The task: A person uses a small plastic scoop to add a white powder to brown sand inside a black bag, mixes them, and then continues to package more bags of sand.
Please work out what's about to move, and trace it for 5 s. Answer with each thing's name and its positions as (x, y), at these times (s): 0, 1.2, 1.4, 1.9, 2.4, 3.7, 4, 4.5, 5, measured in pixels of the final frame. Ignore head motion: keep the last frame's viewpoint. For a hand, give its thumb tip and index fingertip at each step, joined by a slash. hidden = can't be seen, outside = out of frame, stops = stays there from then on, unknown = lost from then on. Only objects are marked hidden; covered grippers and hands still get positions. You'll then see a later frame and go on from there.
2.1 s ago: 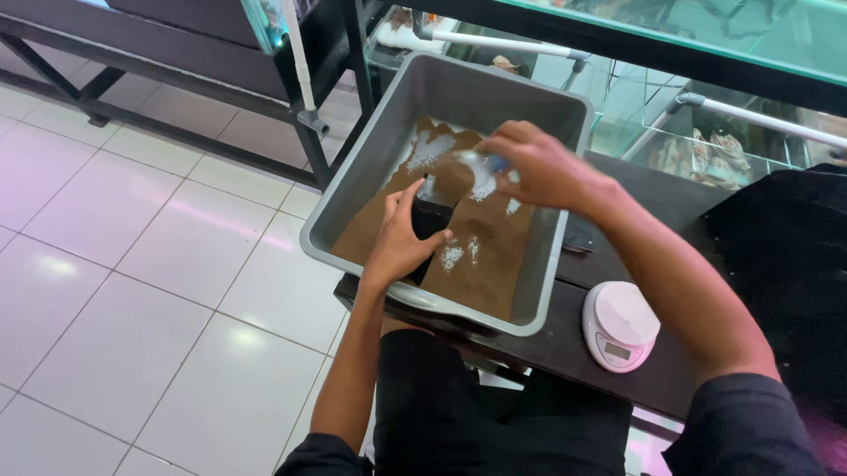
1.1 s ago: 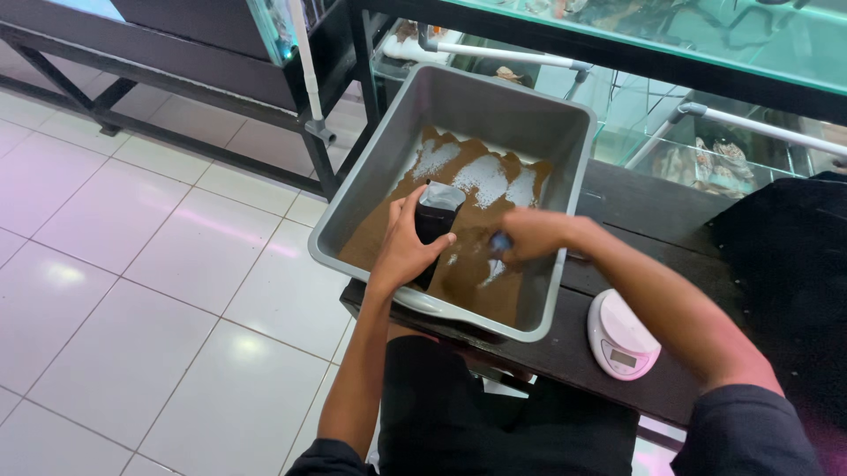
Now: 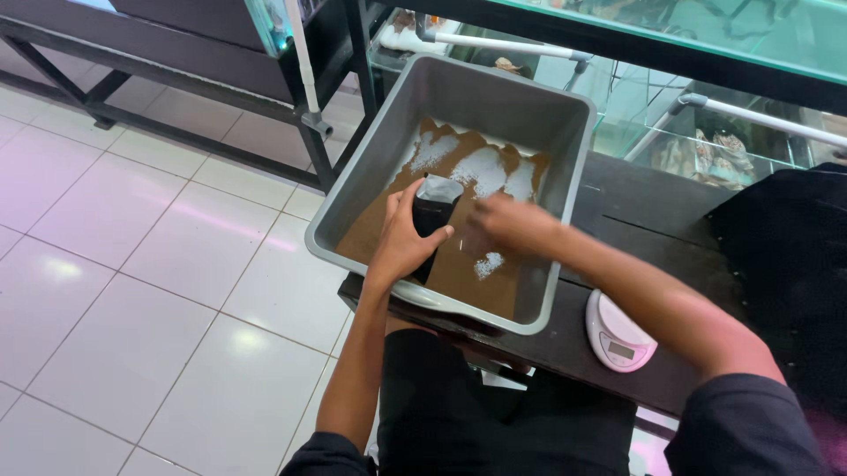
clear plastic bottle scoop with blue cap: (470, 235) (468, 169) (487, 214) (467, 277) stops
black stand-up pouch: (433, 218) (432, 220) (433, 216) (460, 196) (601, 209) (722, 350) (724, 343) (725, 353) (727, 362)
left hand: (452, 232)/(424, 181) (452, 233)/(423, 182) (451, 232)/(422, 181) (482, 211)/(452, 152) (648, 224)/(612, 164) (723, 342)/(717, 310) (727, 355)/(721, 321) (711, 353)/(704, 324) (711, 344)/(714, 341)
right hand: (500, 226)/(491, 222) (505, 172)/(483, 148) (515, 221)/(499, 200) (456, 260)/(468, 190) (583, 254)/(625, 199) (742, 383)/(762, 368) (707, 375)/(725, 365) (730, 385)/(742, 374) (734, 386)/(734, 380)

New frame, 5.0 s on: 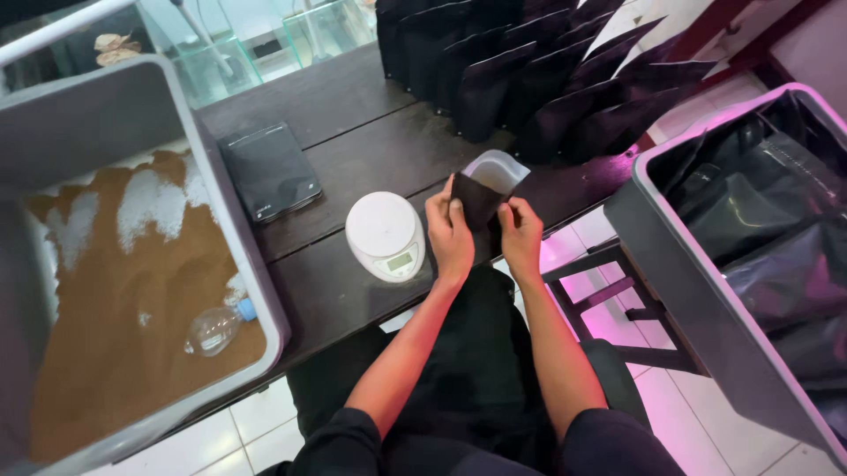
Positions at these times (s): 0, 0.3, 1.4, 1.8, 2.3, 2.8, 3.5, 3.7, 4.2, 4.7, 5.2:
black stand-up pouch: (484, 192) (475, 179) (388, 202) (388, 202) (388, 202) (383, 199) (284, 239) (271, 251) (258, 255) (272, 231) (345, 195)
left hand: (453, 200)/(454, 194) (440, 193)/(440, 191) (334, 238)/(330, 224) (326, 240)/(326, 232) (337, 241)/(331, 231) (351, 225)/(355, 222) (298, 264)/(275, 254) (299, 266)/(273, 253) (283, 271)/(265, 256) (304, 263)/(285, 248) (318, 242)/(313, 222)
right hand: (502, 204)/(498, 200) (493, 194)/(489, 196) (432, 205)/(423, 193) (434, 205)/(424, 202) (430, 211)/(423, 203) (413, 219)/(416, 217) (324, 269)/(328, 208) (306, 269)/(286, 219) (297, 264)/(256, 221) (322, 254)/(316, 187) (380, 207)/(379, 206)

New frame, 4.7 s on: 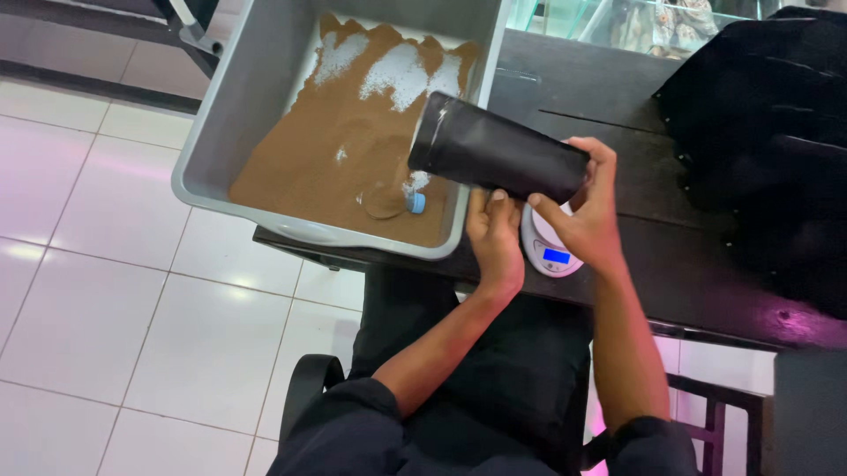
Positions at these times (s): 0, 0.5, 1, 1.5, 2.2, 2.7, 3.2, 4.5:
black stand-up pouch: (498, 149) (563, 162) (591, 190) (581, 196) (581, 196) (581, 196) (544, 176) (479, 156)
left hand: (504, 192)/(496, 170) (523, 184)/(531, 166) (552, 193)/(565, 179) (518, 188)/(534, 168) (522, 192)/(531, 174) (544, 206)/(550, 191) (528, 197)/(528, 185) (501, 193)/(492, 172)
right hand: (537, 194)/(582, 138) (590, 192)/(588, 191) (599, 219)/(608, 219) (621, 228)/(634, 207) (612, 227)/(616, 214) (592, 228)/(597, 224) (605, 222)/(603, 214) (518, 188)/(539, 136)

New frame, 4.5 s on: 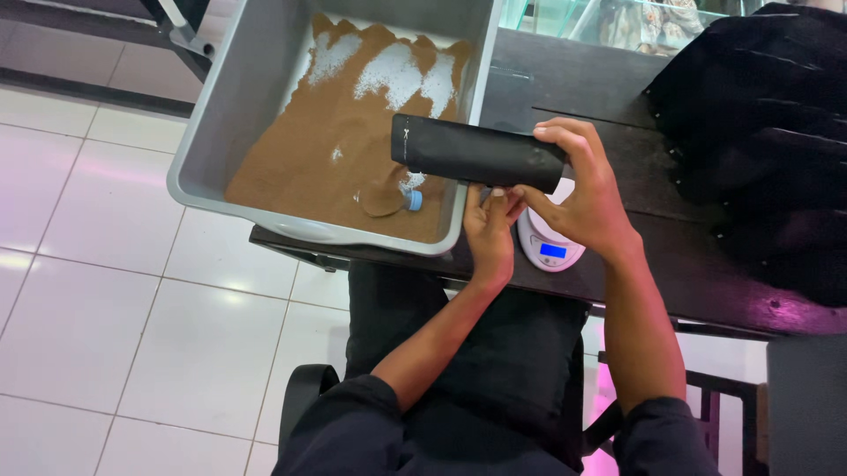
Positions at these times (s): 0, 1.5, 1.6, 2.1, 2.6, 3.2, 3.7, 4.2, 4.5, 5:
black stand-up pouch: (476, 153) (598, 188) (597, 186) (593, 188) (593, 188) (595, 191) (650, 225) (658, 247) (657, 247) (653, 257)
left hand: (499, 189)/(489, 169) (561, 199)/(571, 178) (556, 202)/(566, 173) (528, 196)/(537, 170) (536, 198)/(542, 173) (567, 195)/(570, 186) (622, 218)/(621, 212) (630, 246)/(642, 218) (638, 267)/(658, 225) (661, 251)/(663, 231)
right hand: (517, 183)/(537, 131) (574, 220)/(607, 193) (603, 222)/(625, 190) (616, 219)/(622, 202) (609, 220)/(614, 206) (602, 213)/(606, 202) (659, 250)/(659, 253) (657, 270)/(673, 261) (635, 269)/(681, 244) (665, 254)/(673, 253)

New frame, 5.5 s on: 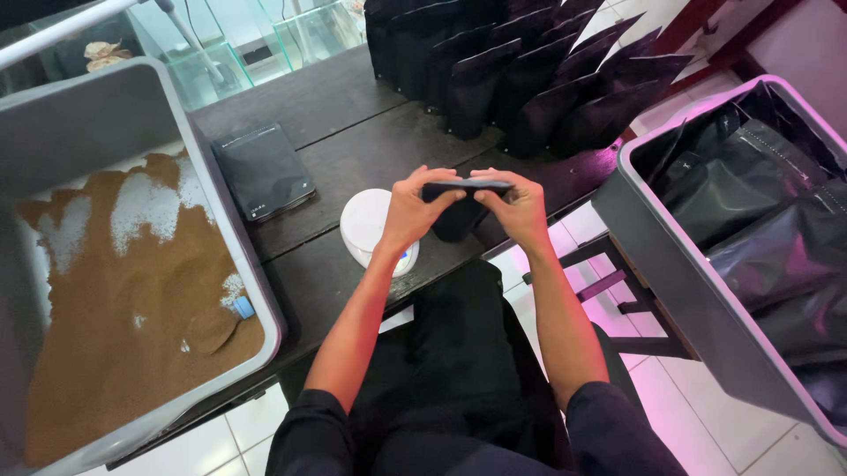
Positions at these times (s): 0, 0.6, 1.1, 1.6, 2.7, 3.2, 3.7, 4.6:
black stand-up pouch: (462, 206) (460, 210) (461, 209) (463, 209) (461, 189) (480, 126) (498, 113) hidden
left hand: (463, 193)/(460, 179) (467, 192)/(463, 189) (450, 193)/(452, 185) (464, 198)/(466, 189) (453, 208)/(449, 179) (467, 144)/(460, 124) (489, 132)/(483, 112) (357, 192)/(352, 178)
right hand: (470, 190)/(475, 179) (467, 192)/(477, 187) (485, 193)/(489, 189) (471, 200)/(480, 196) (457, 215)/(478, 174) (467, 172)/(484, 156) (460, 182)/(471, 155) (415, 164)/(415, 138)

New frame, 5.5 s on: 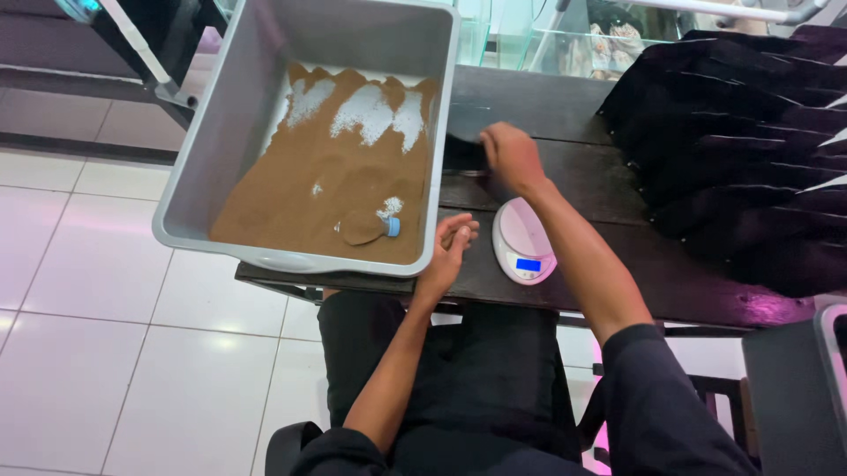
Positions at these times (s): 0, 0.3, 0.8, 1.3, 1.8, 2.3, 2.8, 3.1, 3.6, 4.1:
black stand-up pouch: (467, 152) (509, 141) (515, 178) (523, 187) (518, 169) (505, 178) (512, 184) (510, 180) (499, 197) (567, 182)
left hand: (466, 229)/(470, 215) (464, 208)/(439, 188) (491, 181)/(487, 173) (536, 200)/(533, 172) (544, 208)/(540, 178) (535, 209)/(529, 214) (540, 219)/(528, 228) (544, 215)/(529, 227) (552, 228)/(544, 228) (521, 181)/(506, 150)
right hand: (480, 135)/(485, 139) (561, 130)/(551, 143) (588, 170)/(590, 144) (525, 223)/(537, 180) (554, 209)/(552, 192) (550, 213)/(545, 202) (575, 212)/(559, 198) (572, 208)/(554, 208) (558, 245)/(553, 206) (618, 232)/(616, 200)

